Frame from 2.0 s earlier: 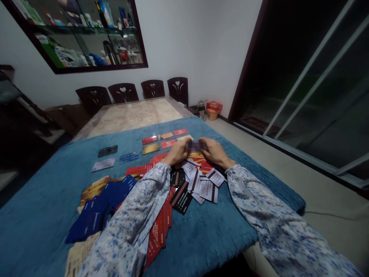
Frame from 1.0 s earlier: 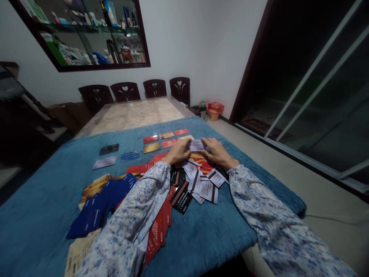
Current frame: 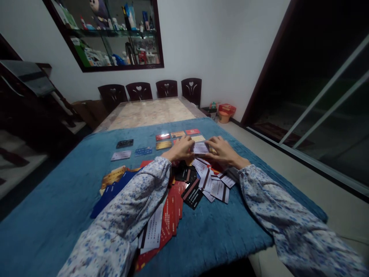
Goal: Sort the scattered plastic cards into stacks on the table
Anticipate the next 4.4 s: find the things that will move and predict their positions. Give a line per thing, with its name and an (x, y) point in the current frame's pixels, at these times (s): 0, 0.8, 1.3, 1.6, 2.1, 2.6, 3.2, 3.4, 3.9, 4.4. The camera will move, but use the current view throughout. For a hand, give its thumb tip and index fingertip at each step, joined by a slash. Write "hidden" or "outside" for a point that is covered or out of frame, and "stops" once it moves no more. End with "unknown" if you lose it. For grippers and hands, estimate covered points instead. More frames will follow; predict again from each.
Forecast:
pale lavender card: (201, 148) (169, 153) (149, 155) (140, 154) (128, 154) (119, 155) stops
left hand: (192, 154)/(193, 149) (163, 159)/(165, 154) (144, 161)/(148, 155) (135, 162)/(141, 154) (124, 161)/(130, 154) (117, 163)/(123, 155) stops
right hand: (205, 154)/(202, 145) (179, 158)/(176, 152) (160, 159)/(158, 152) (151, 160)/(151, 154) (139, 160)/(141, 154) (131, 161)/(132, 156) stops

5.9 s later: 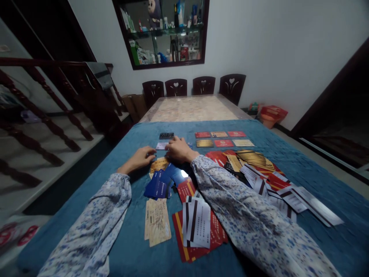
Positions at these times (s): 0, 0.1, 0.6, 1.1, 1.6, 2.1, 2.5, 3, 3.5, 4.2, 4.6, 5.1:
gold patterned card: (160, 162) (160, 162) (161, 163) (161, 163) (159, 159) (160, 159) (158, 158) (159, 157) (161, 156) (165, 154) (173, 153) (186, 150)
left hand: (155, 156)/(157, 155) (156, 160)/(157, 158) (158, 168)/(155, 164) (156, 163)/(154, 162) (153, 158)/(154, 158) (155, 160)/(156, 157) (153, 165)/(155, 157) (154, 163)/(156, 157) (156, 163)/(159, 154) (160, 161)/(163, 153) (168, 159)/(171, 152) (180, 155)/(182, 148)
right hand: (168, 154)/(166, 152) (167, 156)/(166, 154) (167, 161)/(166, 160) (167, 160)/(165, 160) (164, 163)/(163, 158) (164, 163)/(166, 159) (165, 161)/(166, 158) (165, 161)/(165, 154) (167, 161)/(168, 153) (173, 159)/(173, 152) (181, 157)/(181, 152) (194, 155)/(194, 150)

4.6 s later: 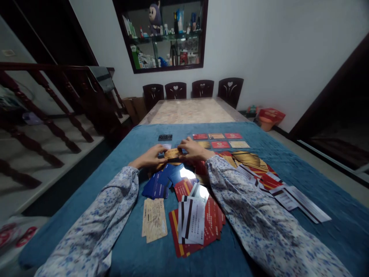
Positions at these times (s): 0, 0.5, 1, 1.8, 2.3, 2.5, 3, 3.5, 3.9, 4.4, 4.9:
gold patterned card: (172, 154) (184, 151) (192, 148) (200, 145) stops
left hand: (166, 160)/(169, 153) (178, 157)/(181, 150) (186, 154)/(189, 148) (194, 150)/(195, 146) (196, 149)/(196, 146) (195, 149)/(196, 145) (195, 149)/(195, 147) (195, 149)/(194, 147) (195, 149)/(195, 147) (194, 149)/(196, 147) (196, 153)/(196, 152)
right hand: (179, 159)/(179, 153) (191, 156)/(191, 151) (199, 153)/(199, 150) (207, 150)/(207, 147) (208, 149)/(206, 144) (208, 148)/(206, 144) (209, 149)/(207, 146) (209, 149)/(208, 147) (210, 148)/(208, 147) (209, 148)/(206, 144) (210, 150)/(204, 146)

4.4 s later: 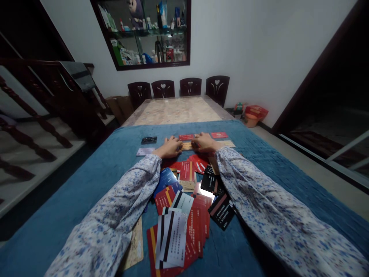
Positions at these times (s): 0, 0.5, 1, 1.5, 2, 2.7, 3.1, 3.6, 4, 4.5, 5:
red card with white text: (186, 171) (186, 171) (186, 171) (189, 172) (189, 171) (193, 165) (192, 164) (192, 164) (191, 163) (189, 161) (186, 158)
left hand: (180, 152)/(182, 149) (181, 157)/(182, 155) (185, 168)/(183, 168) (185, 171)/(183, 169) (185, 170)/(185, 167) (195, 174)/(189, 168) (190, 172)/(187, 170) (187, 171)/(184, 174) (184, 169)/(182, 173) (178, 162)/(180, 167) (174, 159)/(182, 159)
right hand: (196, 149)/(192, 145) (196, 153)/(191, 148) (193, 162)/(188, 160) (186, 163)/(185, 162) (186, 160)/(186, 159) (194, 156)/(195, 156) (199, 161)/(194, 159) (199, 166)/(195, 164) (198, 165)/(193, 163) (197, 157)/(192, 158) (196, 155)/(192, 155)

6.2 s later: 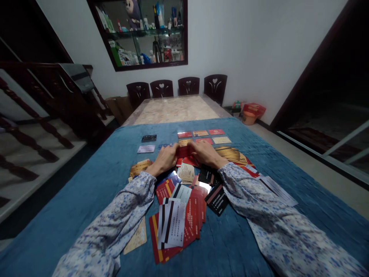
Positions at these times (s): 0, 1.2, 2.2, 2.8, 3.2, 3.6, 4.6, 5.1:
red card with white text: (184, 152) (185, 153) (185, 152) (184, 145) (185, 140) (184, 137) (184, 134) (184, 134)
left hand: (174, 156)/(178, 150) (178, 159)/(180, 150) (178, 158)/(181, 152) (177, 152)/(180, 147) (177, 147)/(181, 142) (177, 144)/(180, 140) (178, 139)/(179, 138) (178, 140)/(179, 139)
right hand: (193, 154)/(187, 146) (192, 157)/(189, 147) (194, 157)/(190, 149) (193, 150)/(191, 146) (192, 146)/(190, 141) (192, 143)/(191, 139) (190, 138)/(190, 135) (191, 138)/(189, 136)

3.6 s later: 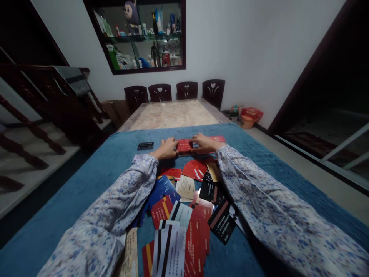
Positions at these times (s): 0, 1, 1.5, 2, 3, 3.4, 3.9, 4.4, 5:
left hand: (176, 152)/(179, 148) (177, 146)/(178, 145) (177, 147)/(178, 146) (177, 147)/(178, 146) (170, 149)/(175, 146) (166, 156)/(171, 154) (160, 165)/(166, 163) (160, 171)/(165, 174) (161, 171)/(165, 173)
right hand: (191, 151)/(190, 147) (190, 146)/(189, 142) (191, 145)/(189, 142) (191, 145)/(188, 143) (190, 144)/(187, 141) (188, 148)/(186, 147) (186, 158)/(183, 156) (179, 177)/(178, 171) (177, 180)/(178, 173)

